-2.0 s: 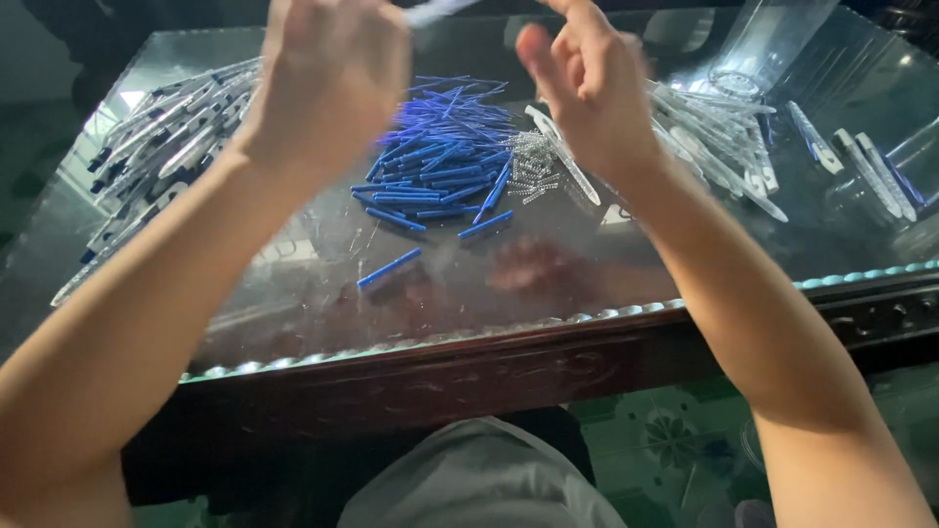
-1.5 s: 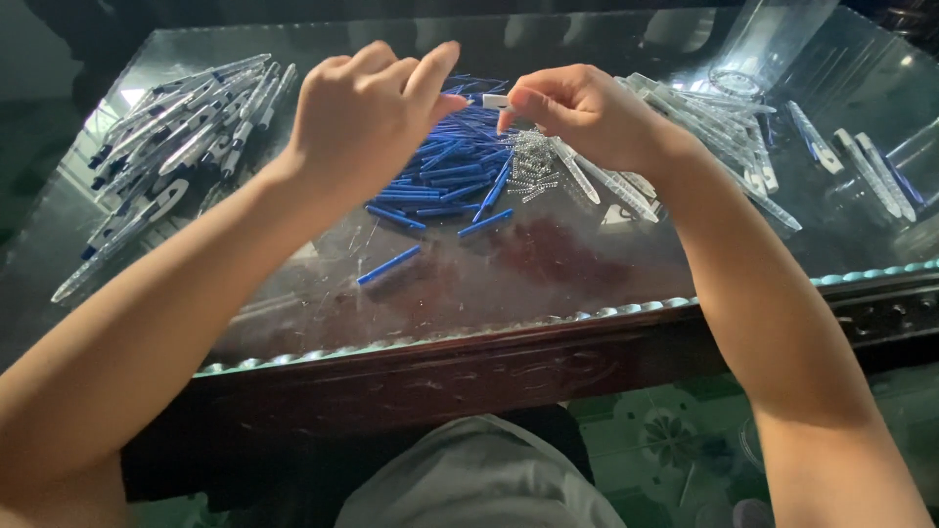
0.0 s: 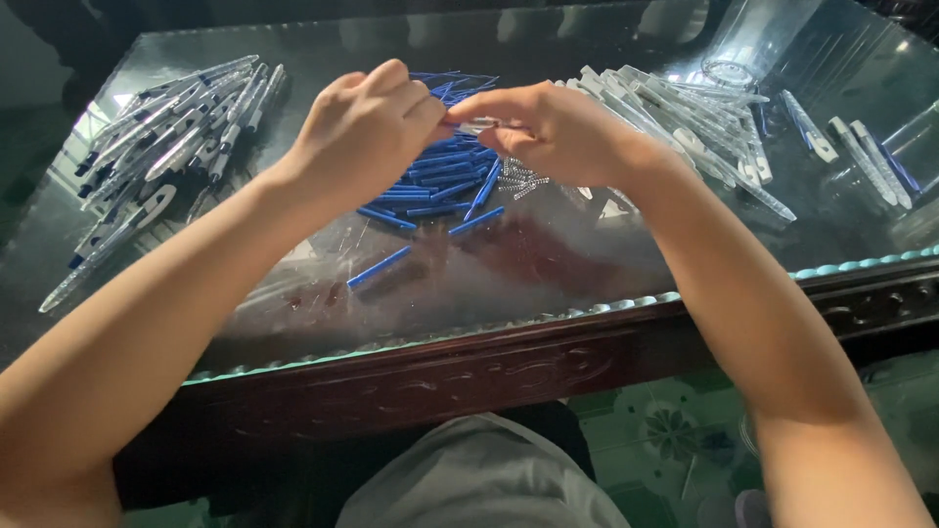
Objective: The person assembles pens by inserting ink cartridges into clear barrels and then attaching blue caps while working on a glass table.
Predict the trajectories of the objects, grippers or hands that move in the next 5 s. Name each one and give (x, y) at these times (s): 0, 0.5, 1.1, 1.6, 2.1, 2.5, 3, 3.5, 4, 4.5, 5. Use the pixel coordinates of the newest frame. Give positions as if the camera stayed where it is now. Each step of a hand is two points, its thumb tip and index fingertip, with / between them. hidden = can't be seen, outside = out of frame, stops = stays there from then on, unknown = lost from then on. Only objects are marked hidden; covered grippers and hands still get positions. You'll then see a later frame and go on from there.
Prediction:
clear pen barrel: (481, 128) (599, 81) (610, 75) hidden hidden hidden hidden hidden hidden hidden hidden
clear pen barrel: hidden hidden (315, 138) (461, 126) (477, 133) (521, 110) (512, 115) (540, 118) (577, 77) hidden hidden
left hand: (446, 124)/(423, 114) (355, 101)/(345, 76) (296, 147)/(272, 147) (466, 140)/(462, 48) (462, 139)/(429, 140) (419, 98)/(390, 142) (428, 149)/(377, 139) (359, 101)/(383, 94) (247, 119)/(249, 107) (285, 106)/(253, 106) (402, 50)/(398, 77)
right hand: (492, 132)/(445, 124) (562, 116)/(532, 116) (604, 80)/(593, 60) (463, 111)/(427, 116) (481, 138)/(464, 135) (517, 121)/(468, 104) (504, 126)/(472, 112) (541, 124)/(513, 122) (588, 82)/(561, 71) (576, 92)/(571, 51) (412, 167)/(387, 130)

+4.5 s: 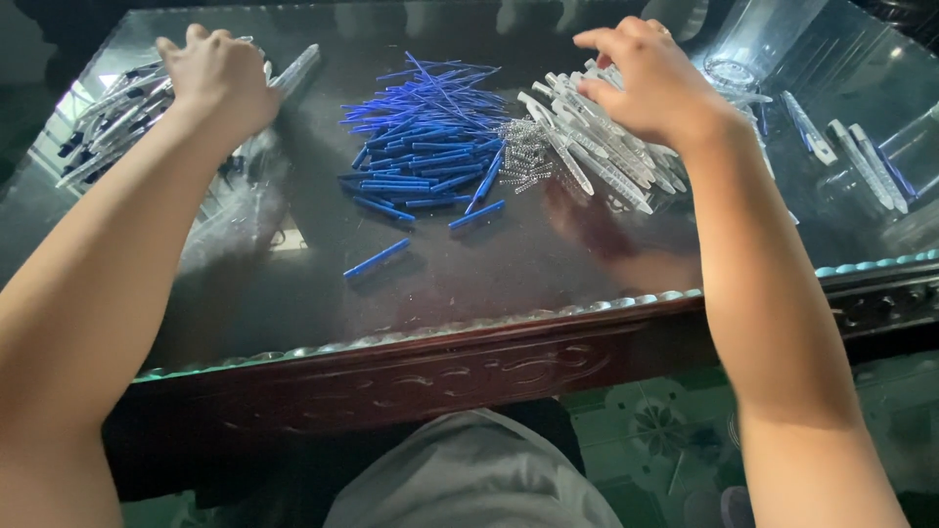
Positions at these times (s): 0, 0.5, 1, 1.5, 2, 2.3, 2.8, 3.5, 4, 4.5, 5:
clear pen barrel: hidden (382, 97) (485, 96) (467, 91) (532, 96) (493, 122) (508, 130) (553, 101) hidden hidden hidden
clear pen barrel: (293, 73) (293, 73) (293, 73) (293, 73) (293, 73) (293, 73) (293, 73) (317, 78) (327, 80) (489, 87) (474, 116)
left hand: (282, 90)/(248, 89) (407, 34)/(402, 62) (459, 89)/(445, 97) (461, 69)/(425, 142) (434, 141)/(381, 135) (463, 117)/(423, 133) (472, 134)/(447, 135) (349, 79)/(333, 78) (278, 129)/(288, 108) (449, 72)/(440, 79) (471, 119)/(429, 160)
right hand: (580, 85)/(576, 43) (416, 155)/(393, 116) (498, 96)/(502, 90) (500, 106)/(470, 86) (552, 100)/(478, 85) (505, 126)/(473, 126) (498, 140)/(477, 131) (561, 119)/(533, 100) (585, 78)/(576, 45) (489, 101)/(468, 55) (489, 115)/(465, 104)

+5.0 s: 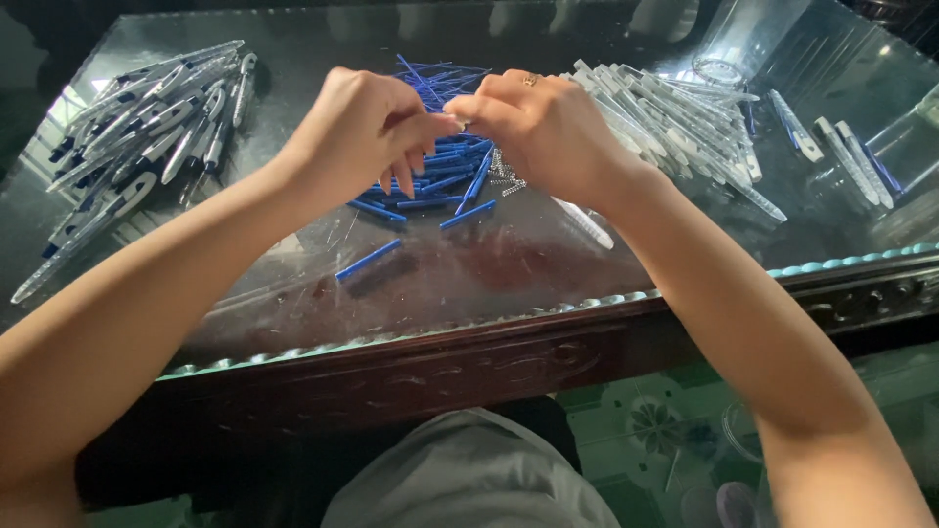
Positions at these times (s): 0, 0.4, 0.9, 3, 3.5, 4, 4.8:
clear pen barrel: (461, 122) (484, 109) (506, 98) hidden hidden hidden hidden
left hand: (459, 124)/(418, 166) (378, 131)/(361, 148) (368, 88)/(394, 88) unknown
right hand: (478, 120)/(454, 109) (546, 108)/(467, 88) (527, 109)/(476, 90) (564, 87)/(568, 53) (557, 93)/(562, 55) (553, 93)/(556, 52) (547, 99)/(545, 61)

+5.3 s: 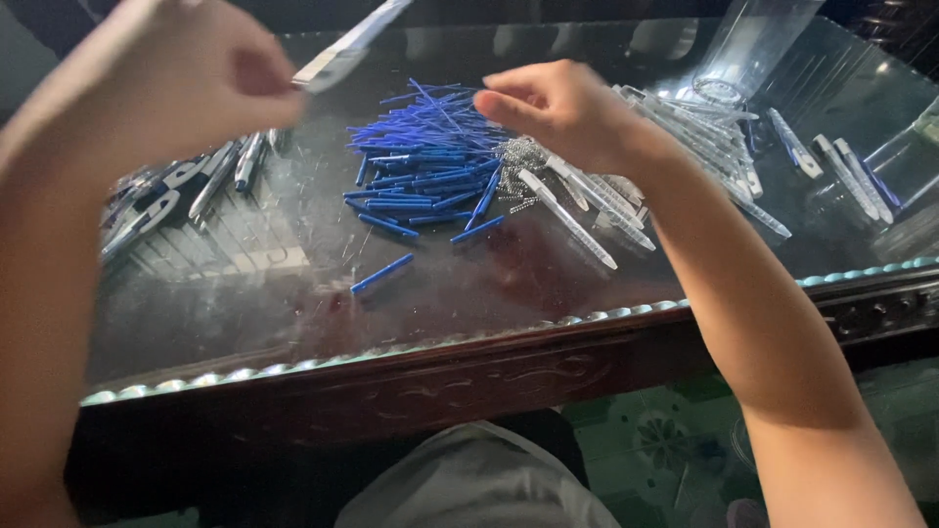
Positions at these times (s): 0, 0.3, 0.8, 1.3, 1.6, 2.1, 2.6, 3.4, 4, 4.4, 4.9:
clear pen barrel: (349, 47) (476, 61) (481, 120) (503, 83) (503, 66) (490, 83) (450, 115) (529, 95) (505, 68) (455, 116) (496, 191)
left hand: (297, 106)/(290, 108) (446, 128)/(437, 148) (394, 155)/(371, 128) (435, 165)/(385, 146) (467, 161)/(457, 146) (424, 108)/(396, 134) (418, 82)/(401, 153) (441, 164)/(395, 134) (468, 167)/(455, 181) (472, 172)/(451, 185) (487, 235)/(477, 198)
right hand: (488, 93)/(482, 82) outside/(485, 22) (474, 119)/(500, 140) (501, 63)/(490, 80) (540, 16)/(511, 11) (487, 76)/(497, 75) (449, 130)/(436, 111) (467, 133)/(467, 120) (462, 114)/(453, 147) (458, 148)/(467, 158) (482, 201)/(493, 219)

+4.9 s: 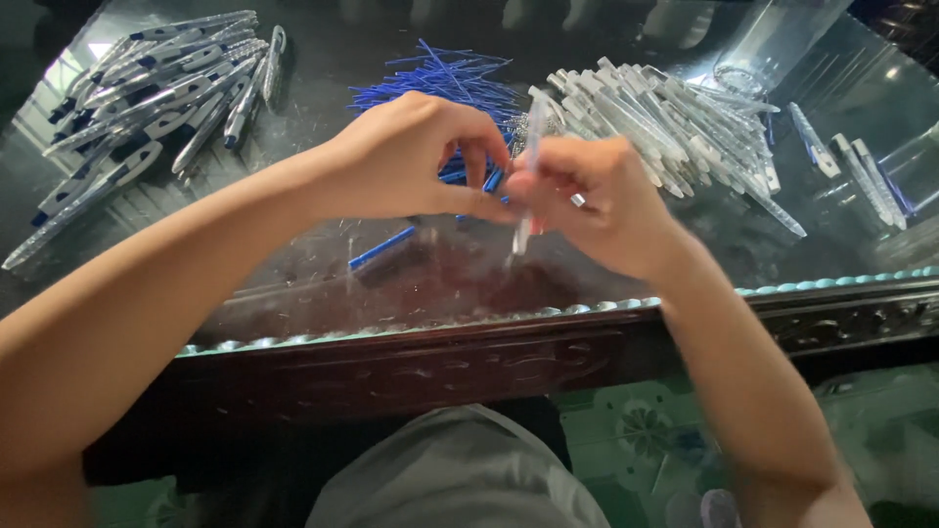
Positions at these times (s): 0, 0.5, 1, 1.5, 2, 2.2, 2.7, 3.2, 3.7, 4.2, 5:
clear pen barrel: (528, 173) (590, 121) (561, 60) (588, 77) (606, 69) (597, 87) (604, 85) hidden hidden hidden hidden
clear pen barrel: hidden hidden hidden hidden hidden hidden hidden hidden outside (621, 13) (532, 73)
left hand: (513, 220)/(502, 179) (515, 216)/(495, 216) (474, 47)/(494, 55) (442, 49)/(453, 62) (472, 60)/(470, 68) (440, 60)/(439, 59) (320, 63)/(319, 56) (294, 58)/(253, 69) (367, 44)/(365, 52) (435, 100)/(481, 121) (510, 71)/(485, 105)
right hand: (513, 183)/(520, 203) (573, 115)/(563, 116) (573, 72)/(573, 32) (577, 93)/(553, 86) (597, 75)/(569, 71) (571, 108)/(546, 102) (589, 96)/(580, 86) (609, 62)/(609, 47) (586, 41)/(590, 12) outside/(611, 23) (528, 78)/(509, 77)

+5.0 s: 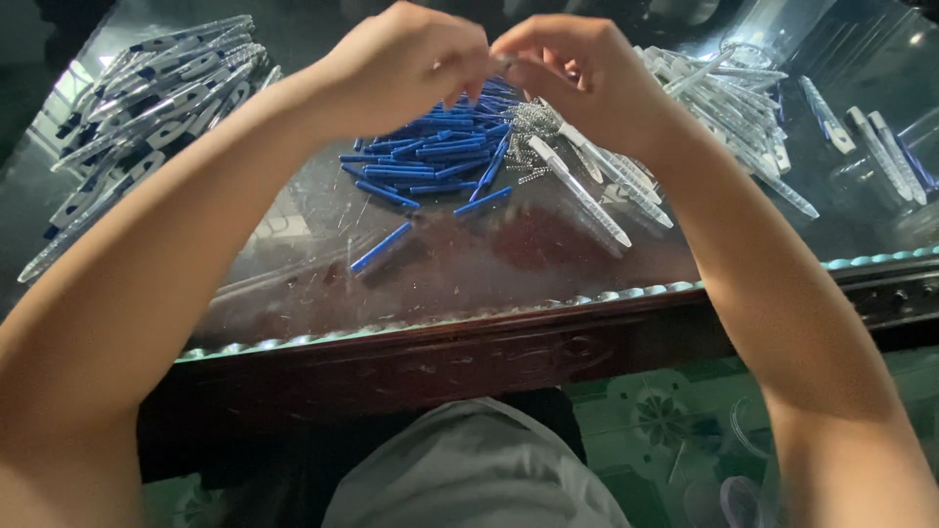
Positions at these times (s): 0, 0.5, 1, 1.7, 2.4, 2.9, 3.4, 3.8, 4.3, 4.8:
clear pen barrel: (511, 62) (563, 42) (539, 77) (579, 73) hidden hidden hidden hidden hidden hidden
clear pen barrel: (254, 111) (254, 111) (254, 111) (257, 111) (259, 111) (477, 72) (522, 34) (500, 51) outside (543, 58)
left hand: (488, 61)/(466, 97) (401, 82)/(383, 112) (478, 51)/(473, 88) (354, 44)/(371, 36) (272, 90)/(252, 86) (484, 58)/(489, 82) (494, 38)/(433, 57) (473, 57)/(439, 91) outside/(382, 40) (475, 55)/(457, 25)
right hand: (505, 67)/(489, 67) (572, 53)/(527, 44) (531, 90)/(495, 99) (574, 86)/(552, 57) (589, 59)/(589, 29) (441, 78)/(418, 92) (526, 45)/(519, 31) (502, 56)/(484, 35) (576, 5)/outside (542, 66)/(498, 44)

